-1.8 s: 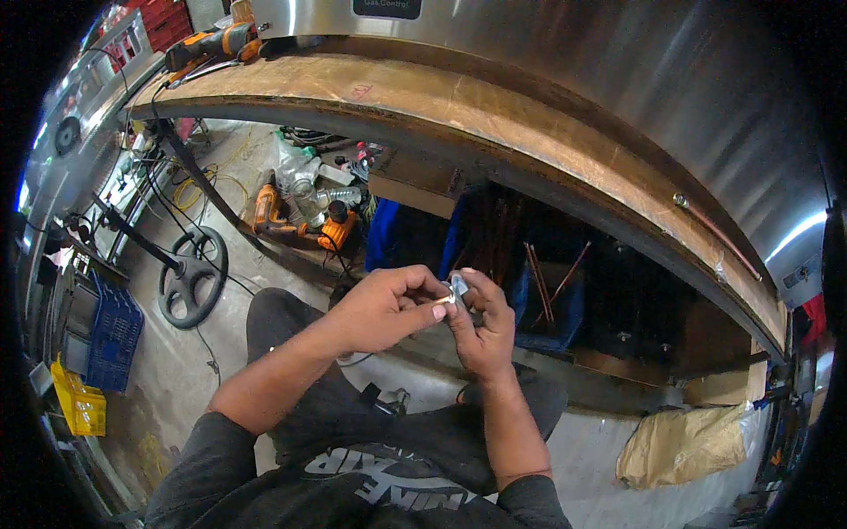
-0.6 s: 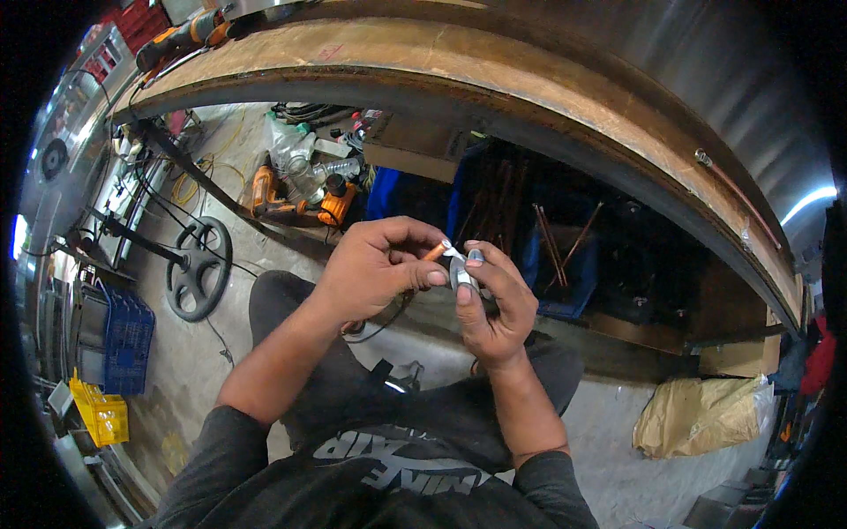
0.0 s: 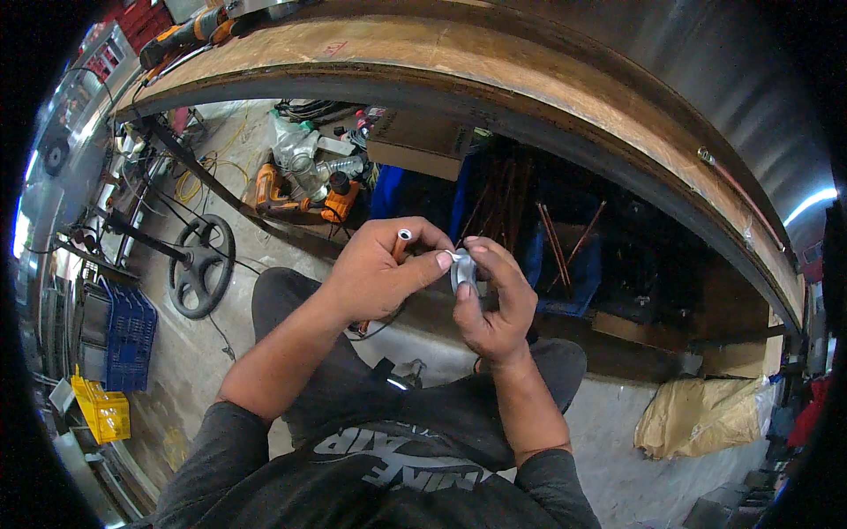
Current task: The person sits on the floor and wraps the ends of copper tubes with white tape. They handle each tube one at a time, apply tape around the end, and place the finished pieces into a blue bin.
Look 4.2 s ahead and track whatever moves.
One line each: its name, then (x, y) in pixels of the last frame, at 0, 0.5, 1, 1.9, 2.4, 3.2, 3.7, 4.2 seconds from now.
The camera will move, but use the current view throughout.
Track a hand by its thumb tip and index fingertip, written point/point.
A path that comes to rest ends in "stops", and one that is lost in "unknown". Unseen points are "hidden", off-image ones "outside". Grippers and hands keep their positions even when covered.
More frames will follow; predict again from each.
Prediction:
copper tube with brass nut: (398, 251) (397, 259) (432, 262) (427, 279) (411, 305) (432, 280) (436, 278) (432, 269)
roll of white tape: (463, 271) (473, 255) (467, 266) (457, 285) (468, 281) (469, 264) (455, 286) (464, 284)
left hand: (448, 262)/(449, 258) (434, 264)/(435, 252) (427, 257)/(430, 252) (421, 270)/(422, 261) (436, 305)/(435, 280) (427, 284)/(435, 270) (432, 279)/(434, 272) (432, 268)/(429, 267)
right hand: (460, 285)/(473, 248) (452, 273)/(453, 255) (440, 276)/(441, 262) (429, 287)/(433, 270) (441, 293)/(445, 273) (440, 288)/(447, 265) (433, 287)/(444, 266) (440, 283)/(447, 272)

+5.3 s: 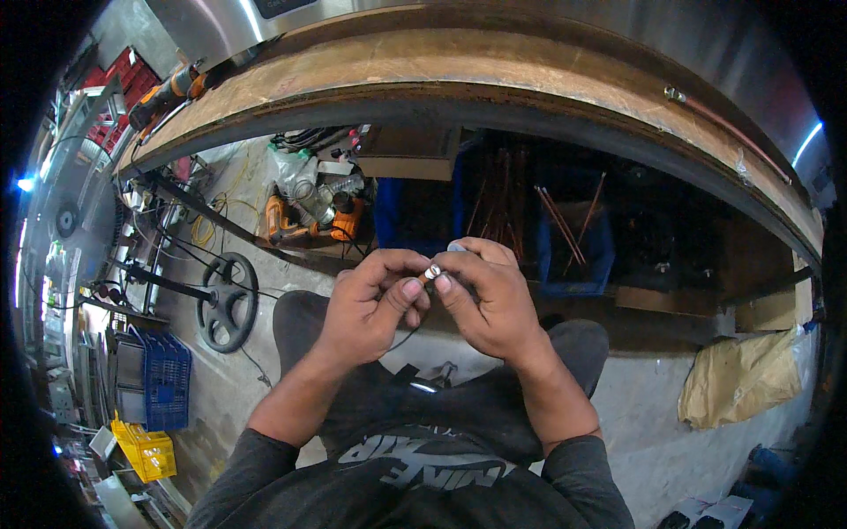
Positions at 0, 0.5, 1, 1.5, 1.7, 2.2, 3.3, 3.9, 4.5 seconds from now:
copper tube with brass nut: (425, 278) (418, 271) (410, 284) (429, 267) (426, 271) (379, 291) (377, 278) (429, 265) (425, 264)
left hand: (418, 283)/(420, 265) (421, 275)/(424, 257) (429, 278)/(427, 266) (427, 269)/(430, 252) (430, 273)/(430, 254) (427, 266)/(426, 251) stops
right hand: (438, 284)/(438, 265) (438, 276)/(439, 257) (440, 280)/(440, 260) (440, 272)/(440, 249) (441, 271)/(438, 250) (442, 263)/(442, 243) (441, 264)/(441, 248) (445, 264)/(445, 248) (438, 263)/(438, 246)

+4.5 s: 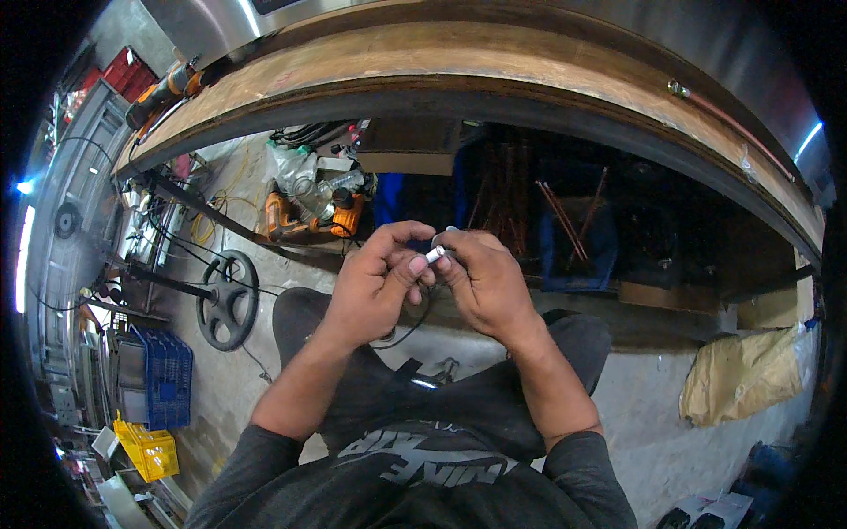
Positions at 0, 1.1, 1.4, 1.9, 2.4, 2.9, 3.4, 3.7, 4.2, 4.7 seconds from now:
copper tube with brass nut: (426, 261) (422, 256) (431, 263) (429, 255) (489, 253) (542, 213) (416, 237) (282, 300) (320, 292) (350, 322)
roll of white tape: (450, 234) (441, 258) (446, 237) hidden hidden hidden (502, 281) (398, 313) (386, 325) hidden
left hand: (427, 262)/(428, 243) (422, 256)/(420, 241) (429, 260)/(426, 250) (437, 264)/(421, 254) (476, 131)/(479, 130) (516, 105)/(511, 97) (317, 198)/(311, 184) (374, 334)/(361, 297) (274, 340)/(265, 325) (205, 432)/(183, 405)
right hand: (440, 259)/(439, 242) (442, 266)/(439, 243) (438, 266)/(438, 244) (434, 252)/(435, 240) (549, 209)/(563, 191) (585, 248)/(586, 243) (498, 258)/(503, 272) (386, 288)/(397, 299) (361, 273)/(382, 304) (440, 350)/(461, 342)

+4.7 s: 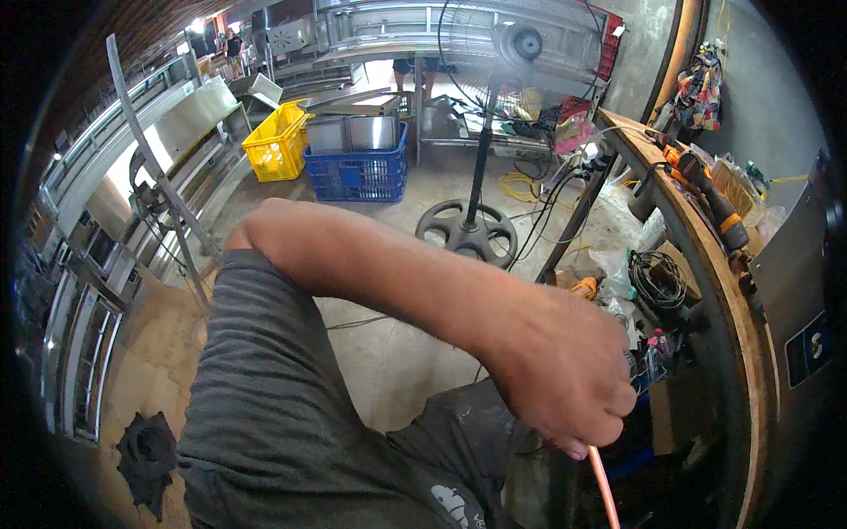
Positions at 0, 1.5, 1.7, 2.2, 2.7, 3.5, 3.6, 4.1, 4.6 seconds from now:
copper tube with brass nut: (601, 479) outside stops
copper tube with brass nut: hidden hidden hidden outside (575, 484) (584, 500) (586, 499) (607, 517) (591, 522)
left hand: (562, 457)/(573, 416) (552, 506)/(554, 493) (558, 528)/(569, 527) outside outside outside outside outside/(609, 528) outside

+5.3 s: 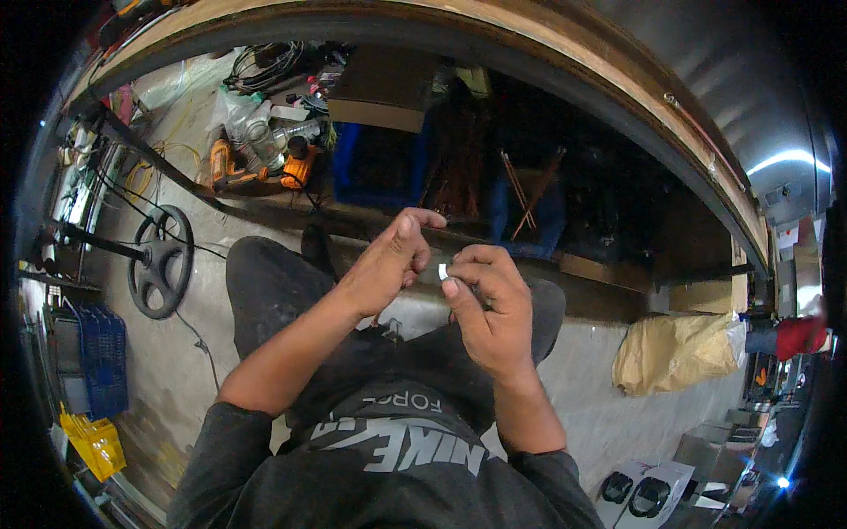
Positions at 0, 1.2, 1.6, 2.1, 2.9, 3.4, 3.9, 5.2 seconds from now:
roll of white tape: (453, 275) hidden hidden hidden (493, 299) (499, 259) (490, 257) (404, 170)
copper tube with brass nut: (397, 275) (455, 272) (452, 282) (436, 303) (456, 278) (465, 285) (466, 282) (267, 298)
left hand: (417, 217)/(439, 231) (468, 268)/(456, 270) (458, 265)/(459, 250) (467, 307)/(466, 281) (451, 281)/(462, 272) (462, 280)/(470, 282) (468, 286)/(473, 278) (401, 236)/(385, 204)
right hand: (451, 280)/(450, 273) (469, 276)/(477, 268) (462, 286)/(466, 271) (469, 294)/(476, 275) (470, 296)/(478, 268) (479, 292)/(476, 257) (471, 289)/(473, 268) (406, 211)/(396, 184)

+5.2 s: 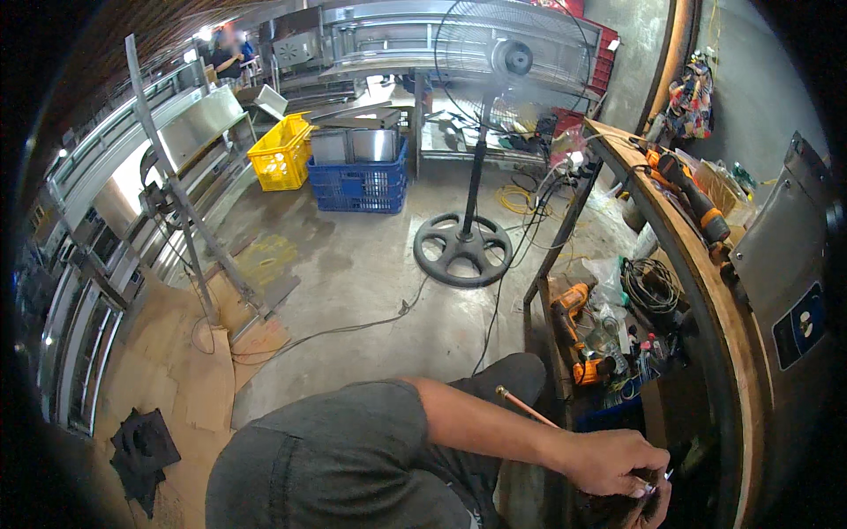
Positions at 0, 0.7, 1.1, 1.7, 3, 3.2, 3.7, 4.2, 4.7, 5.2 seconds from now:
roll of white tape: (662, 477) (665, 473) (666, 466) (663, 468) (662, 465) (662, 463) (664, 452) (643, 422) stops
copper tube with brass nut: (562, 430) (642, 477) (587, 423) (634, 468) (567, 430) (635, 462) (575, 419) (538, 408) (524, 408) (551, 402)
left hand: (636, 498)/(649, 481) (653, 486)/(659, 475) (650, 476)/(658, 460) (647, 486)/(660, 469) (643, 475)/(657, 468) (641, 477)/(654, 466) (641, 467)/(651, 458) (617, 445)/(627, 428) (617, 446)/(624, 437) (620, 443)/(630, 433)
right hand: (642, 491)/(649, 476) (646, 481)/(653, 466) (645, 473)/(652, 459) (652, 479)/(650, 469) (649, 475)/(653, 466) (647, 472)/(652, 461) (644, 465)/(646, 456) (632, 433)/(629, 425) stops

